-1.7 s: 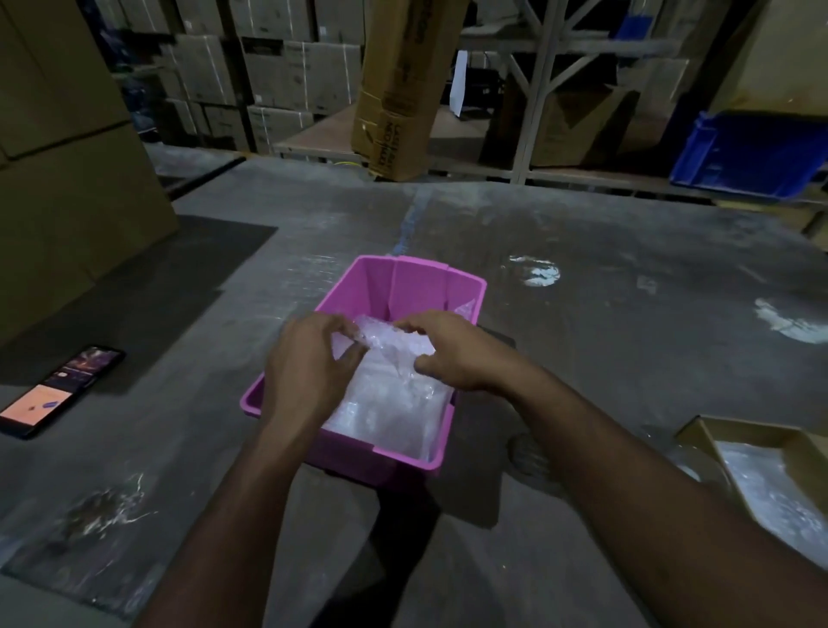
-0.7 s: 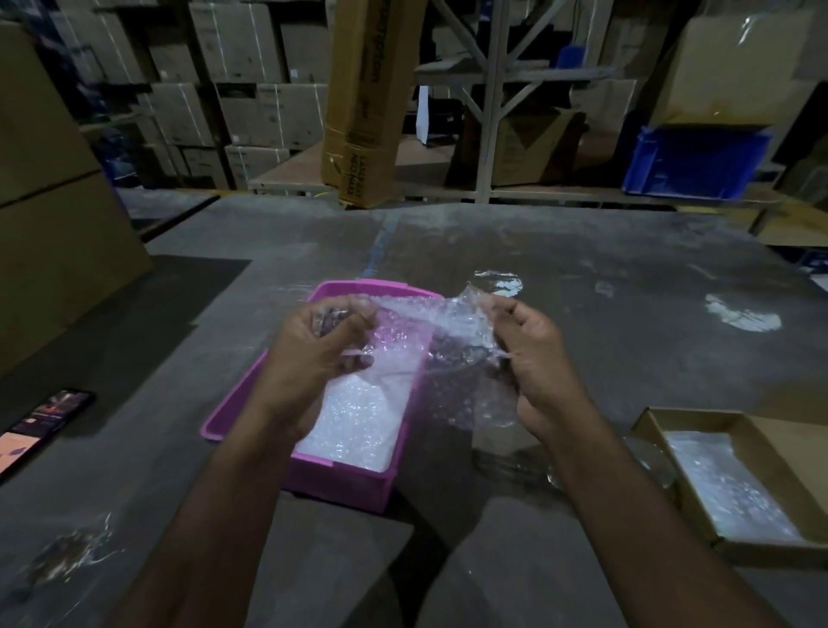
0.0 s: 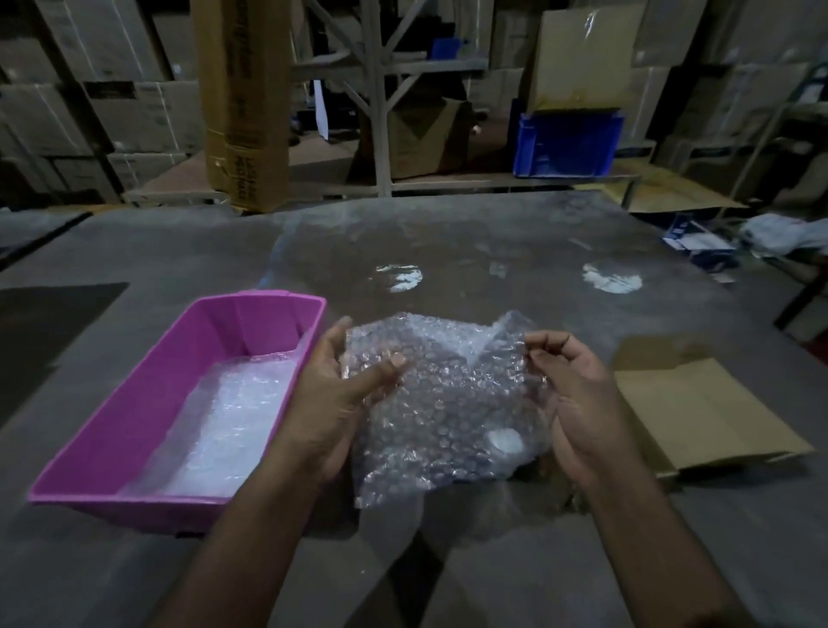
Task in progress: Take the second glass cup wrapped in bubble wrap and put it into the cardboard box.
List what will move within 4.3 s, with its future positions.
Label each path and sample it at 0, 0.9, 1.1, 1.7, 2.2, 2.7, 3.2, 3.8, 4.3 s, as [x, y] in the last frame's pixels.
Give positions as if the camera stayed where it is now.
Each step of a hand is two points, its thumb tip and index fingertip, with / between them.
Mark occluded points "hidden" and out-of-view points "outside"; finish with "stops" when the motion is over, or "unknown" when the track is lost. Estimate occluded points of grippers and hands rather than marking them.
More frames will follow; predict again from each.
bubble wrap sheet: [442, 404] [520, 388] [517, 387] [545, 365] [551, 370] [544, 398] [554, 384] [536, 375] [528, 360]
left hand: [404, 366]/[357, 316] [492, 373]/[471, 309] [485, 381]/[471, 340] [490, 351]/[485, 334] [475, 315]/[466, 318] [495, 389]/[474, 364] [473, 371]/[484, 358] [463, 348]/[480, 344] [480, 360]/[469, 317]
right hand: [529, 355]/[527, 344] [589, 380]/[584, 336] [582, 379]/[588, 335] [596, 350]/[619, 351] [630, 323]/[634, 327] [590, 367]/[594, 335] [615, 354]/[614, 330] [603, 345]/[594, 337] [589, 366]/[590, 321]

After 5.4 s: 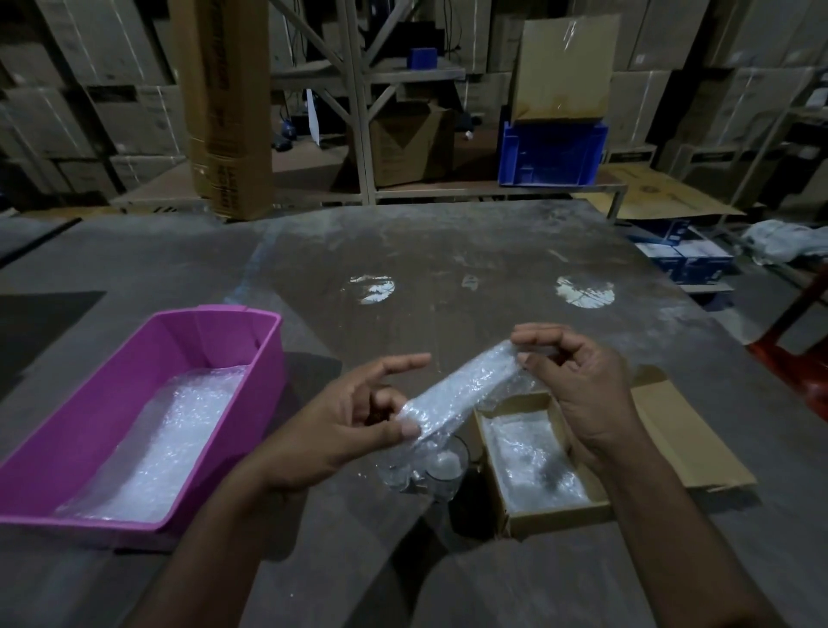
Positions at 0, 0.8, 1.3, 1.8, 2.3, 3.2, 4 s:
bubble wrap sheet: [463, 391] [456, 378] [441, 393] [440, 408] [444, 453] [433, 464] [442, 464]
left hand: [415, 428]/[427, 364] [425, 389]/[431, 325] [427, 404]/[413, 332] [434, 417]/[431, 401] [431, 442]/[426, 418] [435, 473]/[442, 402] [444, 482]/[442, 400]
right hand: [517, 359]/[517, 341] [459, 367]/[455, 338] [440, 406]/[436, 370] [445, 412]/[444, 394] [457, 443]/[444, 449] [469, 487]/[446, 469] [476, 454]/[461, 447]

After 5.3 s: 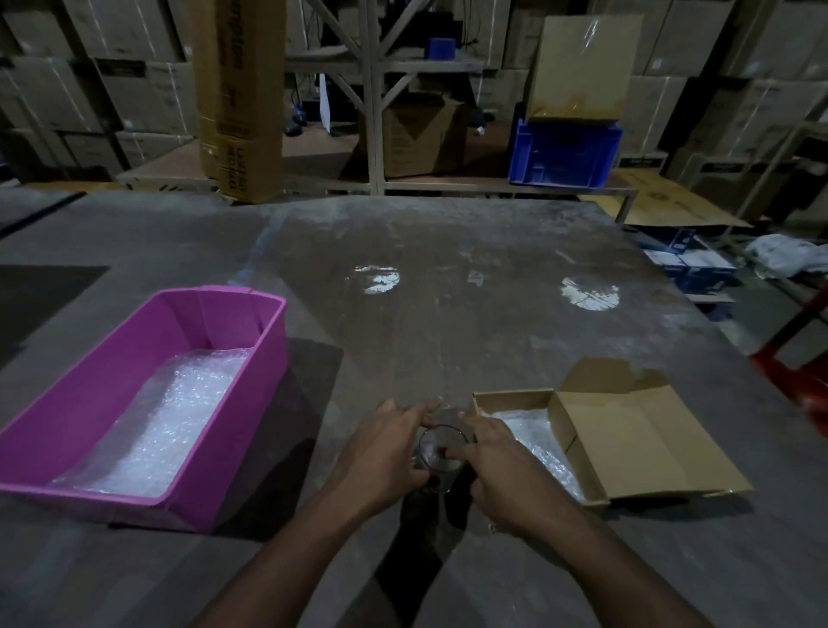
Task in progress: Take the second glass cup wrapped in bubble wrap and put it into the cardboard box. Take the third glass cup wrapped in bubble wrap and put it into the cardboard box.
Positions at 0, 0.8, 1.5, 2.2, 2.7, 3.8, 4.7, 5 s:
bubble wrap sheet: [440, 452] [482, 440] [551, 447] [544, 470] [547, 464] [547, 477] hidden hidden
clear glass cup: [441, 452] [479, 443] [544, 446] [537, 471] [539, 463] [540, 477] stops
left hand: [436, 468]/[440, 390] [445, 474]/[450, 394] [523, 457]/[532, 411] [504, 468]/[509, 442] [506, 471]/[510, 444] [504, 474]/[507, 456] [339, 426]/[323, 431] [151, 462]/[132, 450]
right hand: [471, 480]/[433, 448] [488, 457]/[496, 389] [566, 476]/[554, 415] [550, 484]/[540, 434] [558, 482]/[546, 429] [562, 492]/[545, 442] [401, 439]/[390, 433] [234, 415]/[222, 413]

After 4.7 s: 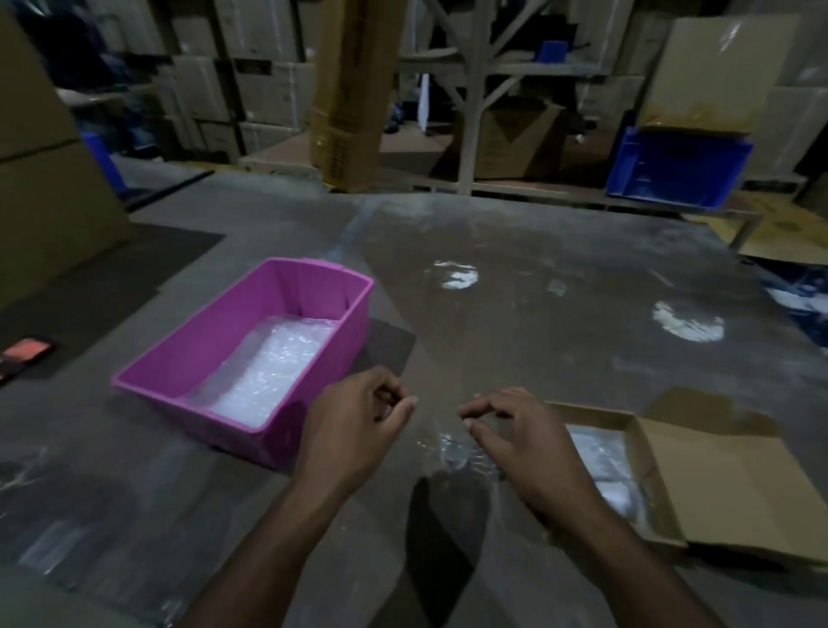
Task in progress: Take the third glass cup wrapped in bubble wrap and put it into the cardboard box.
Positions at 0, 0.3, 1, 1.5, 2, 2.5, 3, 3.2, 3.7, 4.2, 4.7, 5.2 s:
bubble wrap sheet: [263, 369] [263, 369] [259, 360] [244, 366] [319, 344] [400, 407] [477, 397] [492, 419] [502, 418] [494, 431] [498, 437] [501, 441]
left hand: [415, 399]/[400, 400] [256, 395]/[243, 382] [222, 383]/[215, 355] [241, 363]/[189, 286] [277, 334]/[285, 283] [354, 332]/[344, 340] [398, 352]/[378, 332] [438, 412]/[433, 323] [453, 408]/[447, 331] [451, 394]/[427, 381] [444, 379]/[453, 363] [438, 353]/[445, 376]
right hand: [469, 424]/[460, 416] [326, 370]/[316, 366] [287, 387]/[276, 390] [265, 328]/[258, 336] [338, 312]/[341, 322] [529, 333]/[485, 338] [541, 412]/[602, 363] [576, 406]/[629, 355] [565, 447]/[580, 398] [572, 410]/[583, 406] [573, 410]/[578, 372] [574, 416]/[572, 416]

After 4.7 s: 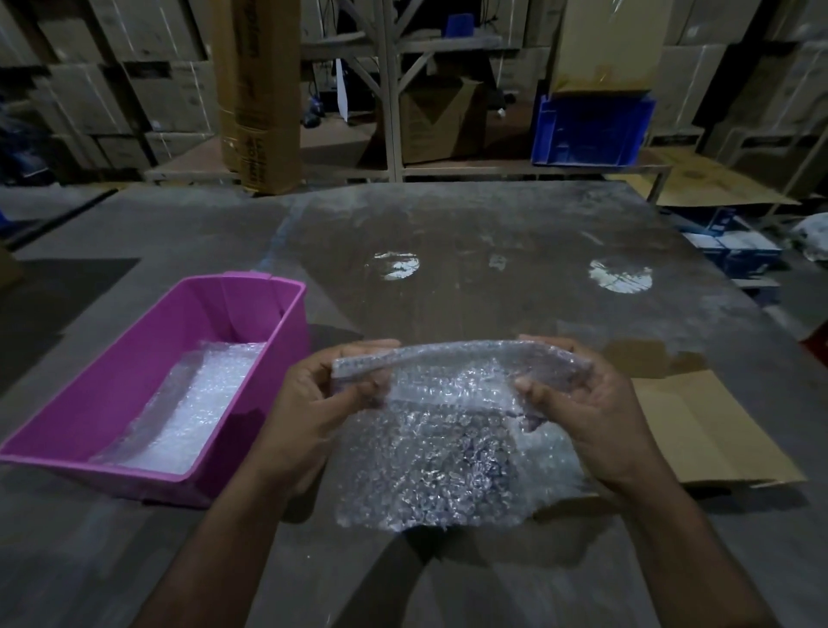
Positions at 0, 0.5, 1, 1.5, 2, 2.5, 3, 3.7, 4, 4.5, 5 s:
bubble wrap sheet: [450, 430] [453, 434] [449, 408] [444, 416] [448, 403] [443, 387] [449, 385] [417, 369] [422, 387] [450, 412] [424, 389]
left hand: [383, 381]/[391, 362] [363, 356]/[383, 377] [391, 405]/[395, 389] [384, 385]/[394, 380] [394, 397]/[391, 365] [381, 396]/[372, 385] [391, 407]/[398, 382] [401, 350]/[372, 295] [406, 371]/[382, 307] [430, 425]/[432, 350] [417, 400]/[397, 349]
right hand: [520, 387]/[519, 347] [523, 392]/[519, 393] [511, 387]/[515, 360] [517, 383]/[510, 355] [513, 383]/[510, 358] [516, 389]/[511, 365] [504, 384]/[504, 357] [436, 432]/[446, 445] [437, 409]/[425, 380] [446, 380]/[451, 351] [416, 415]/[426, 350]

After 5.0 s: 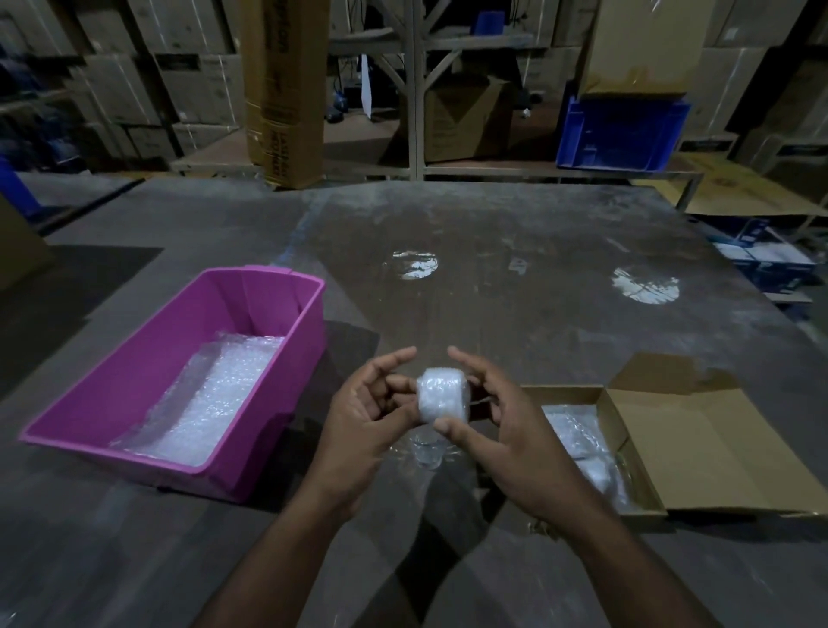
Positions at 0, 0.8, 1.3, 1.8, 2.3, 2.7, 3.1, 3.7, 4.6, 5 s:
bubble wrap sheet: [442, 395] [424, 397] [428, 418] [417, 430] [420, 431] [419, 431] [418, 434] [419, 433] [416, 441] hidden
left hand: [436, 406]/[416, 352] [415, 407]/[410, 383] [429, 457]/[410, 380] [435, 455]/[415, 388] [433, 454]/[410, 383] [433, 453]/[420, 393] [431, 453]/[422, 394] [433, 453]/[424, 396] [380, 427]/[369, 371] [227, 387]/[224, 363]
right hand: [435, 422]/[446, 355] [426, 409]/[420, 389] [437, 420]/[419, 403] [425, 416]/[419, 412] [437, 427]/[413, 411] [452, 462]/[415, 432] [445, 460]/[422, 444] [440, 452]/[411, 420] [447, 405]/[415, 397] [287, 370]/[259, 376]

